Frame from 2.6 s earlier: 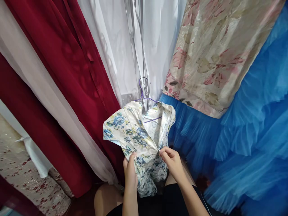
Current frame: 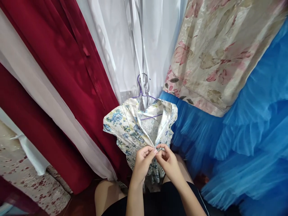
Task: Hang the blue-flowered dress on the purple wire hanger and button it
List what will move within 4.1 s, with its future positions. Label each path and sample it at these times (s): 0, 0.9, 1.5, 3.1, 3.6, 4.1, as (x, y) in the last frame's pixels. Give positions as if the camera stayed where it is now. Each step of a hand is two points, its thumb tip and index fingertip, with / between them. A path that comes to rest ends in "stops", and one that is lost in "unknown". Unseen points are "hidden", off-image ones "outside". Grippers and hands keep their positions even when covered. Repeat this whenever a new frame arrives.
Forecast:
white dress with blue flowers: (142, 137) (147, 139) (147, 142) (154, 135) (150, 141) (146, 148)
left hand: (157, 149)/(157, 154) (151, 109)/(150, 113) (148, 104)/(147, 108) (161, 157)/(158, 162) (163, 162)/(160, 168) (166, 173)/(164, 178)
right hand: (156, 151)/(157, 149) (154, 153)/(154, 157) (154, 149)/(154, 148) (190, 97)/(189, 97) (181, 112)/(187, 117) (160, 134)/(161, 137)

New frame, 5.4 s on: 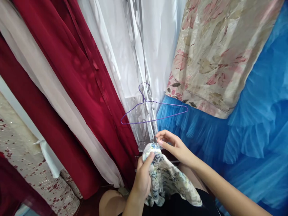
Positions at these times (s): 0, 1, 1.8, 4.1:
white dress with blue flowers: (166, 175) (154, 182) (151, 153) (155, 145)
left hand: (152, 151)/(152, 146) (141, 169)/(148, 155) (116, 115)/(117, 118) (112, 128)/(120, 121)
right hand: (159, 142)/(156, 139) (178, 168)/(172, 160) (172, 144)/(173, 145) (191, 111)/(181, 115)

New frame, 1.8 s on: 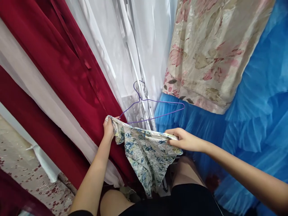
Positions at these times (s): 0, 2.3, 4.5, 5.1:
white dress with blue flowers: (148, 153) (152, 144) (147, 143) (143, 140)
purple wire hanger: (144, 104) (144, 104) (164, 97) (157, 93)
left hand: (111, 116)/(113, 118) (108, 129)/(116, 122) (120, 148)/(132, 142) (125, 153)/(122, 144)
right hand: (169, 143)/(170, 144) (187, 108)/(177, 112) (182, 110)/(182, 116) (175, 105)/(177, 112)

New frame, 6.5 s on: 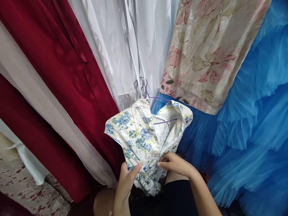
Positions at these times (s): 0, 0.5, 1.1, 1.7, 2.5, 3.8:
white dress with blue flowers: (146, 143) (148, 142) (150, 143) (152, 138) stops
left hand: (141, 162)/(137, 158) (144, 164)/(140, 158) (125, 160)/(121, 155) (159, 161)/(160, 161) (158, 160)/(160, 162) (164, 164)/(163, 164)
right hand: (158, 163)/(160, 167) (157, 160)/(159, 161) (163, 163)/(168, 165) (160, 161)/(162, 166) (158, 162)/(161, 164) (157, 130)/(158, 136)

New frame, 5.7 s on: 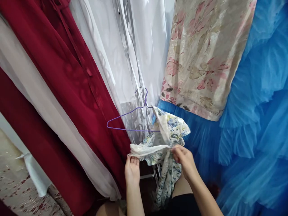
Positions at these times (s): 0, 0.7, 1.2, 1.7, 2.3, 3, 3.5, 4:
white dress with blue flowers: (166, 147) (171, 183) (185, 197) (159, 167) (149, 158) (158, 149) (156, 151) (154, 153)
left hand: (133, 153)/(134, 154) (171, 159)/(178, 162) (167, 185)/(169, 199) (122, 154)/(123, 151) (124, 124)/(126, 125) (118, 121)/(122, 119) unknown
right hand: (174, 148)/(175, 153) (168, 155)/(159, 164) (216, 213)/(196, 202) (174, 145)/(166, 129) (171, 143)/(160, 131) (183, 118)/(186, 117) unknown

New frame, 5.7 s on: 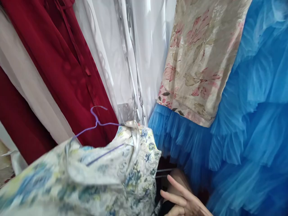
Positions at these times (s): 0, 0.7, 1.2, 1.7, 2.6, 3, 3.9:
white dress with blue flowers: hidden hidden (142, 157) (140, 157) (142, 147) (142, 148) (143, 145)
right hand: outside/(167, 180) (193, 213)/(168, 190) (149, 164)/(150, 165) (148, 160)/(147, 167) (148, 164)/(145, 170) (148, 165)/(144, 169) (148, 158)/(145, 160)

